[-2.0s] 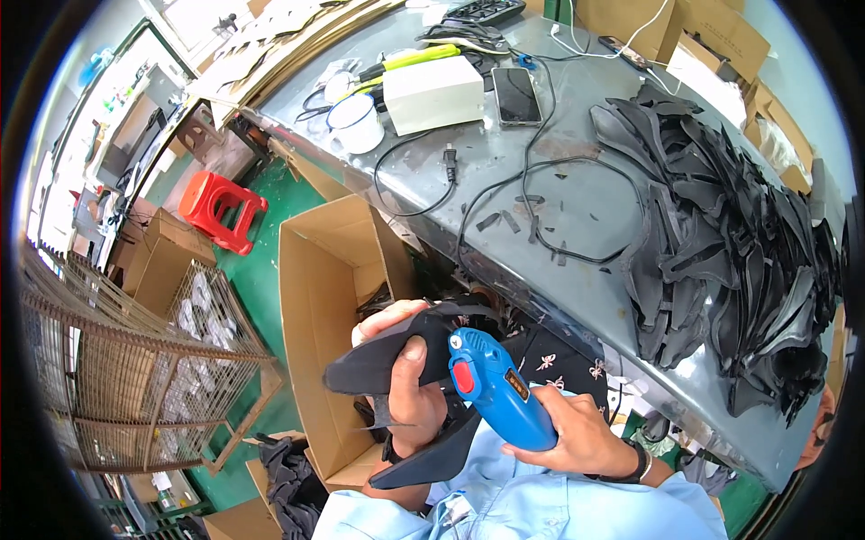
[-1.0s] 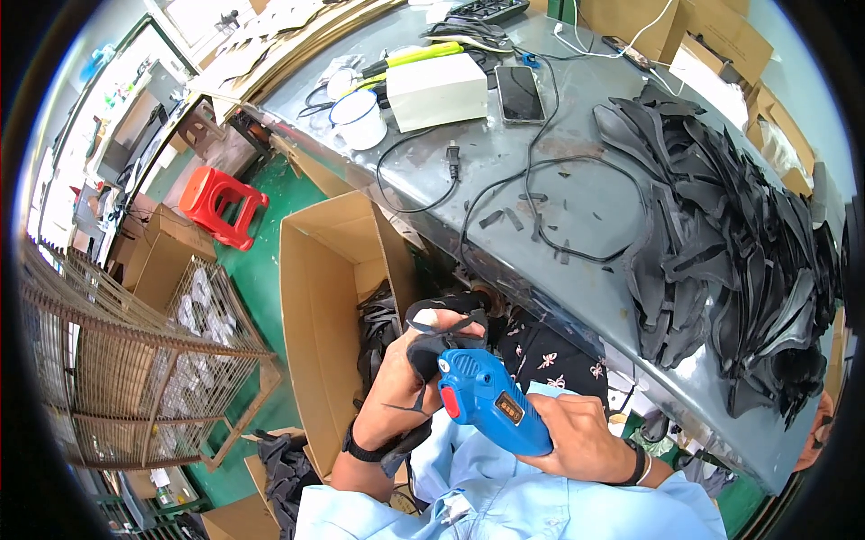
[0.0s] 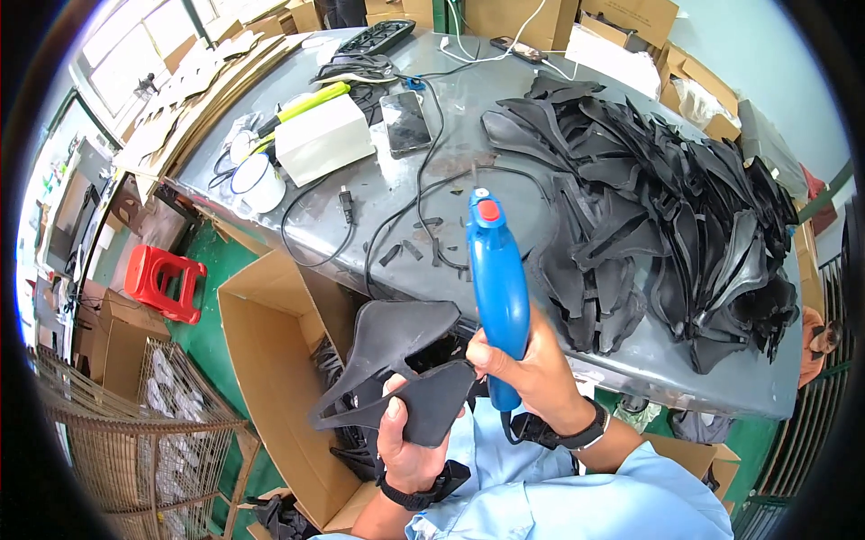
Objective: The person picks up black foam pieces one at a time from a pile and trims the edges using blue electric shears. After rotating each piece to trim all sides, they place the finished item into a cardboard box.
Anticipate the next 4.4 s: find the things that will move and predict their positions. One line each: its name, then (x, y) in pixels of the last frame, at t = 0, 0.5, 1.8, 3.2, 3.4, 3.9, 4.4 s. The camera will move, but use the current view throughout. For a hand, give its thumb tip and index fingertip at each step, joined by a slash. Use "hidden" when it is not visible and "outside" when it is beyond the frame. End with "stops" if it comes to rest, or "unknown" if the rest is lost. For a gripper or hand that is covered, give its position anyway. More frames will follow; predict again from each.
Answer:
blue electric shears: (499, 290) (494, 282) (459, 391) (647, 296) (611, 281) (465, 380) (438, 407)
black foam piece: (403, 371) (367, 378) (276, 363) hidden hidden hidden hidden
black foam piece: (618, 232) (618, 232) (618, 232) (562, 264) (506, 315) (383, 338) (374, 337)
left hand: (385, 404)/(398, 376) (375, 399)/(387, 372) (269, 369)/(273, 365) (497, 331)/(498, 316) (480, 411)/(480, 378) (322, 398)/(373, 334) (355, 423)/(365, 353)
right hand: (473, 350)/(484, 309) (455, 362)/(500, 306) (470, 439)/(480, 392) (603, 330)/(620, 315) (576, 327)/(597, 303) (467, 442)/(492, 381) (446, 474)/(466, 410)

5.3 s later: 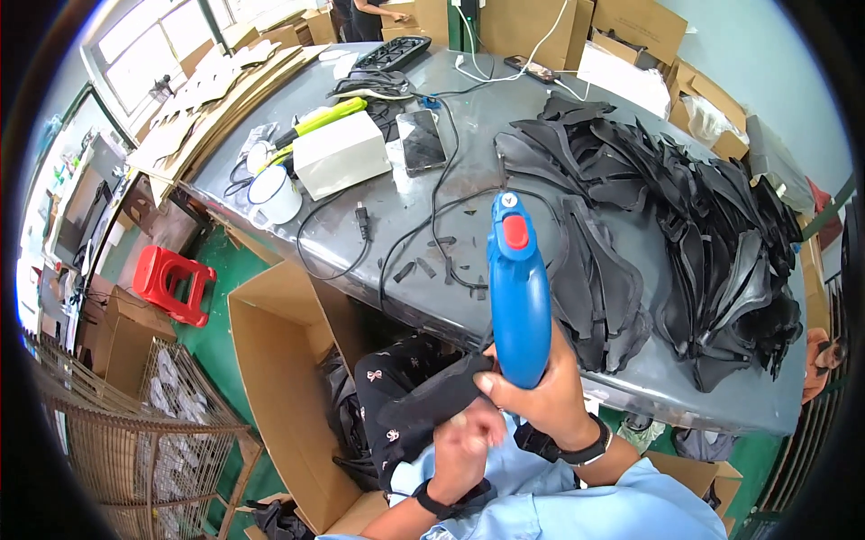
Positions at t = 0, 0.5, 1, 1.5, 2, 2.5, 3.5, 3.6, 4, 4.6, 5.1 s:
blue electric shears: (518, 290) (452, 415) (450, 419) (459, 413) (457, 417) (458, 419) (437, 433) (446, 416) (434, 433) (451, 413) (464, 417)
black foam piece: (439, 398) (313, 414) (317, 425) (302, 413) (313, 413) (292, 398) (355, 391) (360, 390) (346, 399) (333, 421) (313, 427)
left hand: (458, 449)/(482, 410) (310, 416)/(327, 352) (318, 424)/(325, 366) (360, 386)/(359, 349) (351, 385)/(333, 355) (376, 386)/(372, 360) (438, 405)/(434, 382) (446, 418)/(440, 382) (328, 374)/(343, 331) (353, 385)/(341, 347) (361, 395)/(370, 364)
right hand: (483, 377)/(509, 328) (462, 470)/(479, 415) (459, 475)/(475, 421) (478, 460)/(488, 415) (476, 468)/(484, 419) (479, 466)/(484, 420) (459, 502)/(462, 442) (459, 488)/(465, 427) (457, 487)/(459, 432) (470, 472)/(477, 416) (485, 473)/(487, 418)

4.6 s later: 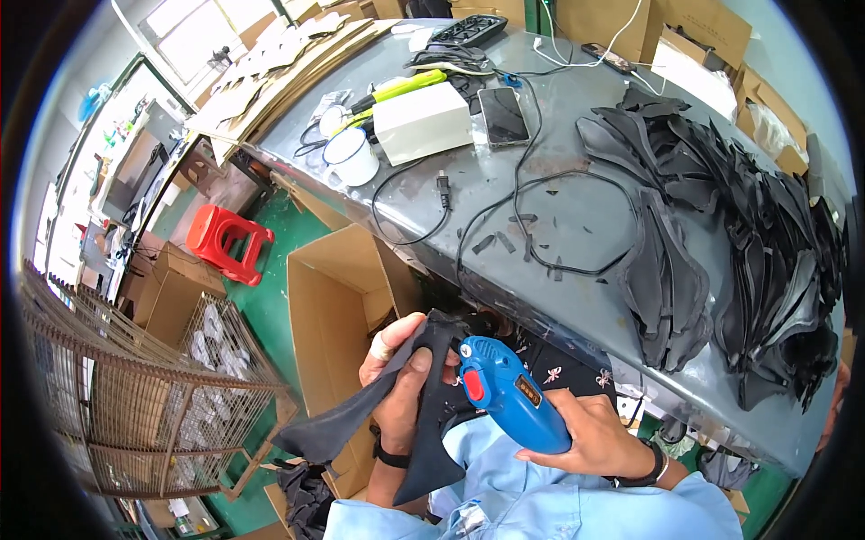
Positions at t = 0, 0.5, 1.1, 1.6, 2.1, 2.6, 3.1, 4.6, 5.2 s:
blue electric shears: (512, 394) (524, 399) (513, 415) (499, 420) (509, 401) (503, 401) (502, 397) (576, 307) (521, 392)
black foam piece: (399, 391) (374, 396) (339, 385) (357, 371) (399, 352) (403, 370) (401, 367) (470, 357) (393, 359)
left hand: (422, 355)/(413, 316) (429, 367)/(439, 336) (444, 380)/(460, 359) (477, 374)/(489, 356) (381, 335)/(355, 299) (420, 363)/(395, 329) (439, 361)/(427, 326) (456, 377)/(469, 341) (395, 390)/(394, 355)
right hand: (522, 457)/(537, 400) (536, 460)/(547, 403) (544, 453)/(545, 414) (527, 464)/(530, 418) (520, 460)/(534, 405) (509, 470)/(529, 412) (521, 445)/(534, 401) (540, 388)/(572, 337) (512, 458)/(542, 401)

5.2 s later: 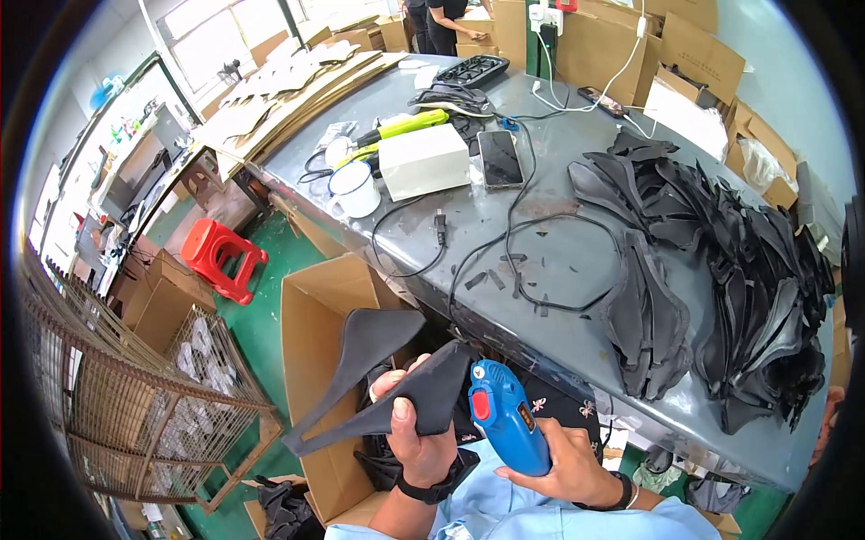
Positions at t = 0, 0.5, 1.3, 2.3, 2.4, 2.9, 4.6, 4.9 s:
blue electric shears: (508, 416) (509, 420) (539, 395) (576, 392) (602, 379) (644, 324) (523, 381) (580, 307)
black foam piece: (392, 378) (375, 375) (342, 344) hidden hidden hidden hidden hidden
black foam piece: (646, 315) (646, 315) (646, 315) (642, 315) (651, 305) (552, 321) (481, 372) (516, 409)
left hand: (392, 406)/(392, 375) (379, 391)/(391, 358) (327, 348)/(334, 343) (619, 293)/(600, 277) (624, 290)/(611, 285) (533, 366)/(535, 355) (464, 403)/(454, 376) (481, 423)/(467, 401)
right hand: (499, 476)/(528, 424) (519, 461)/(533, 421) (528, 446)/(552, 404) (554, 434)/(587, 399) (575, 420)/(610, 393) (595, 373)/(626, 349) (510, 450)/(541, 397) (540, 384)/(572, 336)

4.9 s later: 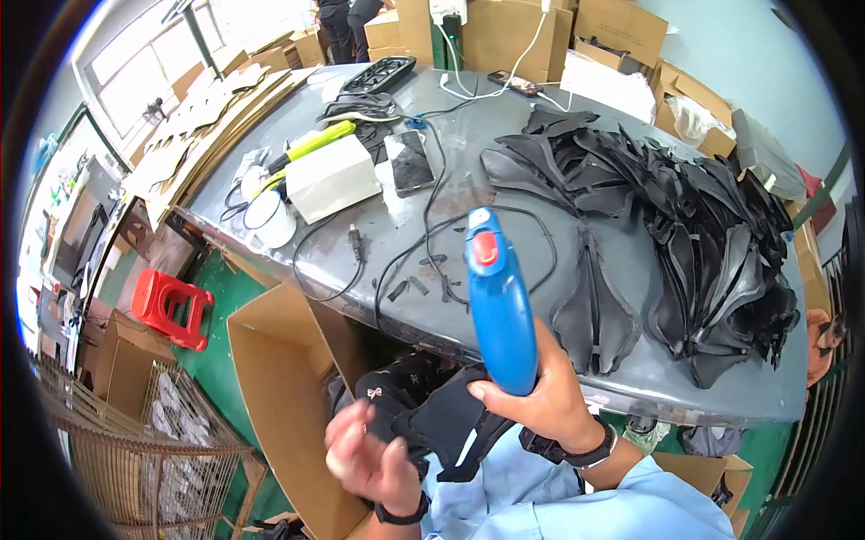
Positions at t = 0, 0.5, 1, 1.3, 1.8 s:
blue electric shears: (500, 304) (511, 311) (519, 302) (454, 401) (440, 432)
black foam piece: (453, 421) (388, 429) (387, 442) (312, 432) (294, 451)
left hand: (421, 440)/(400, 422) (375, 426)/(401, 377) (394, 436)/(401, 379) (308, 429)/(319, 368) (299, 444)/(309, 383)
right hand: (472, 392)/(498, 335) (478, 398)/(492, 342) (461, 378)/(510, 329) (454, 466)/(476, 404) (451, 495)/(469, 434)

